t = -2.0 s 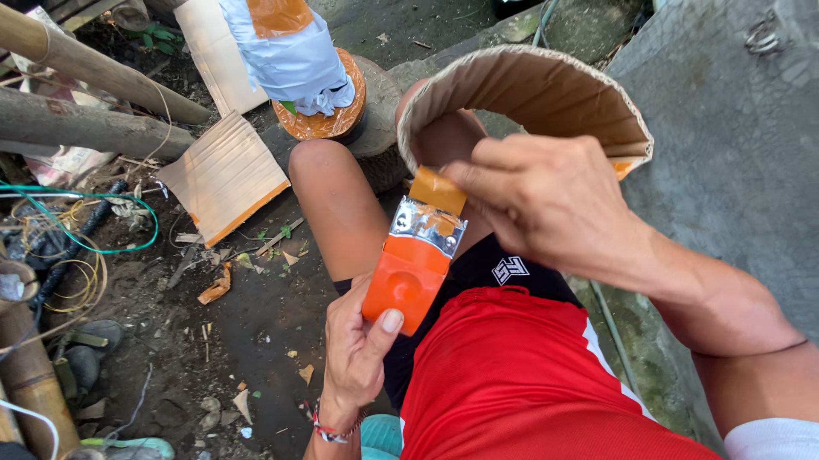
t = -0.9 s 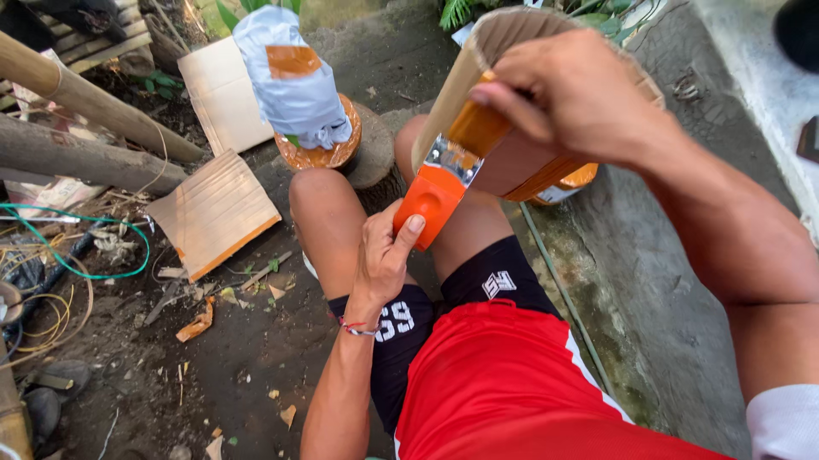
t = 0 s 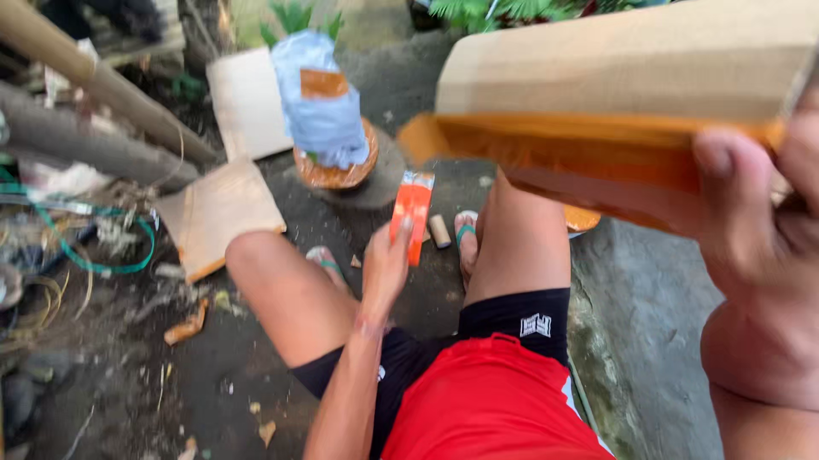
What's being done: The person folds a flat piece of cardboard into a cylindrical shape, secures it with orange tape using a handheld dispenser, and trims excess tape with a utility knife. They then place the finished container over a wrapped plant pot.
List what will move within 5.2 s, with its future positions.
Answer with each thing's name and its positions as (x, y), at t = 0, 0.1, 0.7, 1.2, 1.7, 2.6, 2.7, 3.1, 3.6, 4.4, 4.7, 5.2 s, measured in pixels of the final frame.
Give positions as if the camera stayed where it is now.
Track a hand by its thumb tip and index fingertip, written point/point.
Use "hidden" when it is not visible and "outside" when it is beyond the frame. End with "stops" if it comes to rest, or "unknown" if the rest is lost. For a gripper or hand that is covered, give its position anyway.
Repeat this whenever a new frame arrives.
taped cardboard sleeve: (621, 115) (612, 118) (530, 176) (465, 196) (376, 218) (410, 242) (412, 247) (418, 262) (425, 263) (421, 261) (425, 258) (421, 242)
orange tape dispenser: (411, 215) (412, 251) (423, 356) (434, 346) stops
left hand: (410, 224)/(410, 237) (403, 278)/(401, 276) (423, 344)/(409, 324) (396, 211)/(389, 189) (427, 269)/(405, 266) (466, 318)/(444, 298) (448, 323)/(441, 310) (420, 326)/(432, 320) (437, 341)/(435, 323) (450, 324)/(465, 317) (456, 320)/(460, 289) (450, 302)/(448, 297)
right hand: (734, 151)/(712, 158) (742, 123)/(717, 130) (644, 171)/(608, 192) (563, 250)/(542, 231) (489, 269)/(515, 229) (484, 310)/(491, 279) (485, 314)/(493, 284) (493, 331)/(496, 308) (499, 327)/(481, 298) (482, 321)/(489, 300) (478, 320)/(505, 291) (476, 306)/(474, 284)

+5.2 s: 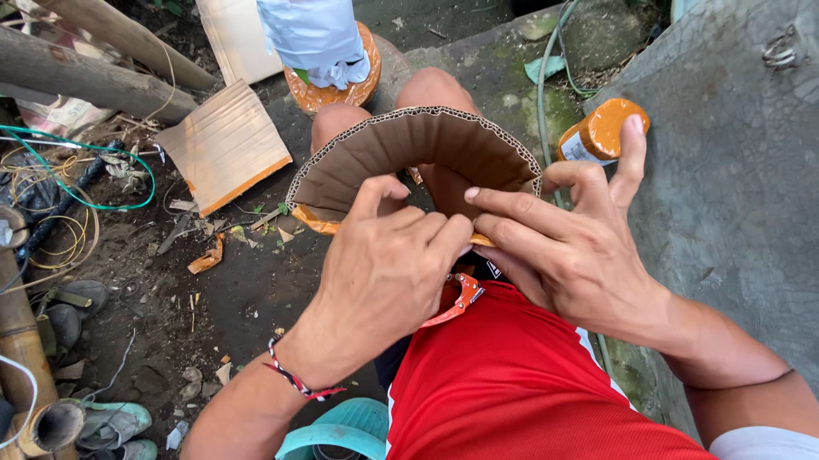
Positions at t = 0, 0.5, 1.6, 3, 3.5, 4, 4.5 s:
taped cardboard sleeve: (415, 176) (385, 122) (431, 160) (433, 236) (433, 236) (443, 250) (436, 252)
orange tape dispenser: (454, 300) (454, 300) (454, 300) (391, 361) (330, 370) (332, 318) (338, 321)
left hand: (453, 247)/(450, 242) (439, 163)/(414, 167) (380, 231)/(345, 202) (360, 412)/(337, 381) (305, 404)/(278, 381) (308, 350)/(300, 343) (311, 350)/(301, 345)
right hand: (484, 251)/(483, 226) (447, 193)/(488, 106) (490, 80)/(496, 108) (532, 272)/(478, 238) (553, 209)/(547, 212) (514, 167)/(511, 173) (500, 171)/(495, 172)

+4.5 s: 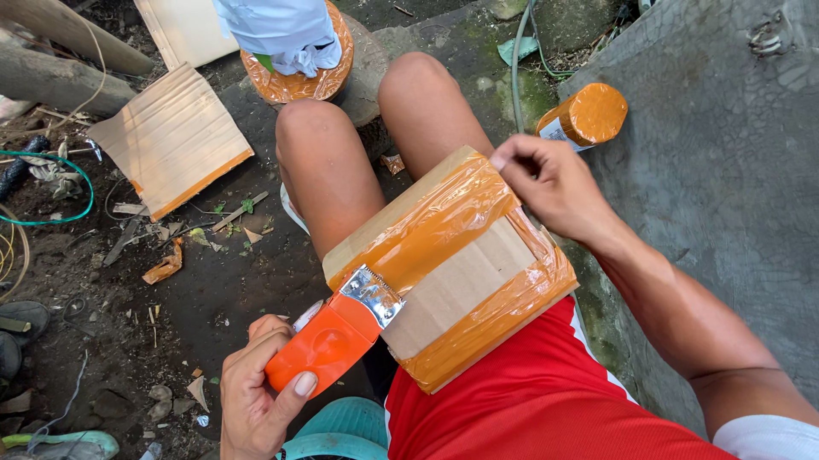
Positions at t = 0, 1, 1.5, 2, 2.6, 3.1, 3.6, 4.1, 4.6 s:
taped cardboard sleeve: (448, 266) (507, 196) (680, 103) (617, 117) (545, 143) (346, 234) (349, 253) (398, 156) (410, 173)
orange tape dispenser: (333, 335) (231, 331) (370, 122) (370, 76) (349, 86) stops
left hand: (312, 376)/(297, 367) (213, 372)/(178, 339) (365, 134)/(336, 127) (393, 96)/(378, 87) (443, 171)/(401, 118) (365, 211)/(393, 189) (196, 349)/(194, 331) unknown
right hand: (498, 169)/(490, 168) (656, 141)/(617, 153) outside/(767, 142) (706, 134)/(666, 128) (584, 212)/(574, 219) (469, 142)/(480, 179) (406, 147)/(426, 177) (476, 62)/(498, 94) (442, 72)/(455, 83)

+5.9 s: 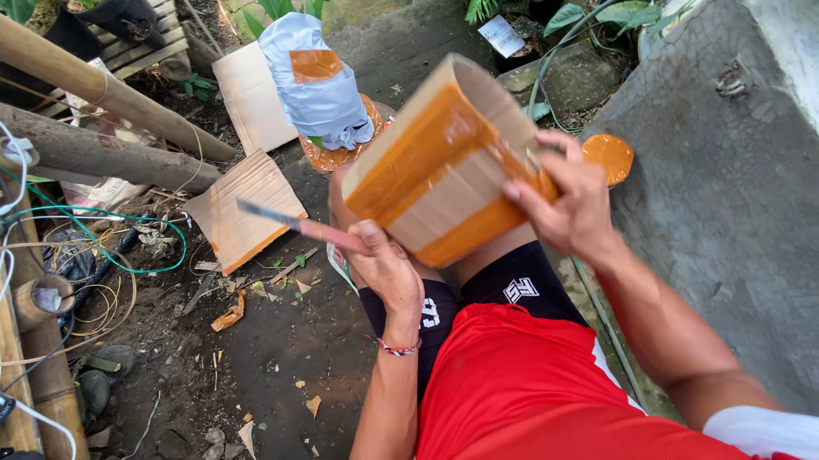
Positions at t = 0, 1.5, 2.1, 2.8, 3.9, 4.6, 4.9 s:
taped cardboard sleeve: (445, 164) (460, 133) (482, 88) (431, 136) (450, 158) (467, 146) (492, 124)
pink-handled knife: (307, 227) (454, 152) (420, 219) (441, 285) stops
left hand: (354, 234)/(337, 233) (451, 176)/(450, 145) (423, 236)/(424, 216) (376, 180)/(379, 161) (470, 236)/(368, 155) (465, 216)/(395, 148) (492, 184)/(423, 117)
right hand: (502, 192)/(516, 159) (483, 106)/(494, 119) (551, 50)/(559, 82) (494, 121)/(501, 131) (480, 229)/(463, 216) (458, 213)/(461, 202) (485, 180)/(506, 165)

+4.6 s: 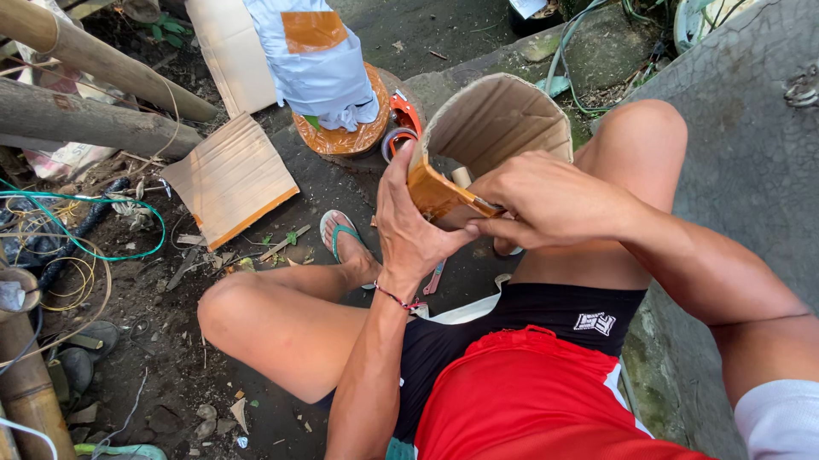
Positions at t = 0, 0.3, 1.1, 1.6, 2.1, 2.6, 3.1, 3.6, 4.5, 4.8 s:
taped cardboard sleeve: (489, 151) (519, 123) (553, 86) (539, 68) (526, 114) (525, 141) (503, 130) (498, 104) (474, 129) (473, 133)
pink-handled knife: (435, 276) (435, 276) (435, 276) (442, 261) (421, 222) (408, 208) (502, 129) (487, 167) (355, 206) (366, 194)
left hand: (479, 225)/(405, 146) (512, 191)/(439, 110) (466, 285)/(427, 263) (452, 261)/(441, 257) (415, 245)/(418, 238) (403, 251)/(399, 205) (489, 167)/(499, 120) (460, 225)/(471, 166) (395, 208)/(393, 198) (428, 198)/(408, 217)
right hand: (476, 233)/(478, 217) (506, 189)/(531, 172) (588, 83)/(604, 91) (584, 55)/(603, 72) (593, 41)/(599, 77) (569, 70)/(589, 89) (543, 65)/(560, 90) (581, 47)/(579, 78) (541, 32)/(541, 71) (571, 40)/(540, 93)

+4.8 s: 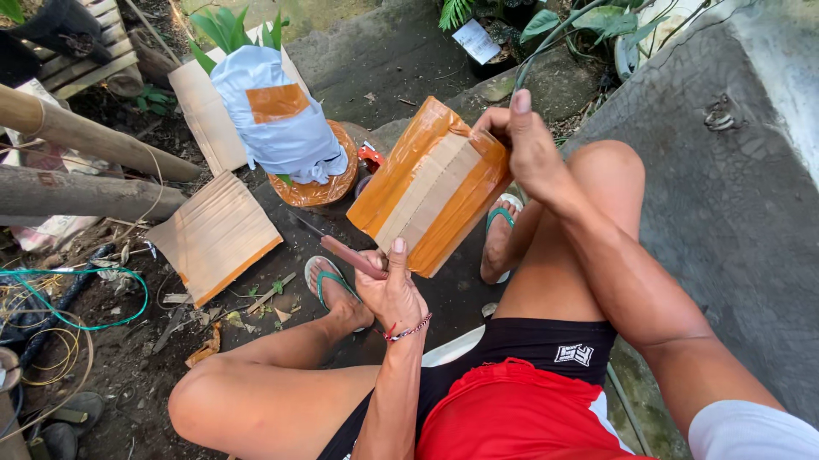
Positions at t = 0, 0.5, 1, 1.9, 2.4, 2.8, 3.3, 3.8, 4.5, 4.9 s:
taped cardboard sleeve: (430, 185) (455, 167) (456, 160) (433, 126) (409, 183) (411, 177) (394, 174) (408, 181) (446, 195) (454, 205)
pink-handled knife: (338, 248) (400, 227) (438, 199) (429, 292) stops
left hand: (398, 246)/(381, 266) (397, 253)/(396, 227) (428, 229)/(420, 204) (388, 260)/(376, 237) (392, 235)/(368, 213) (399, 232)/(369, 208) (366, 230)/(356, 209) (441, 243)/(359, 202) (454, 258)/(395, 181) (469, 260)/(404, 189)
right hand: (501, 103)/(485, 146) (477, 162)/(489, 155) (481, 158)/(499, 154) (489, 143)/(487, 132) (469, 177)/(473, 191) (483, 177)/(498, 199) (468, 175)/(471, 180) (449, 215)/(453, 214) (452, 221)/(459, 224) (462, 247)/(446, 230)

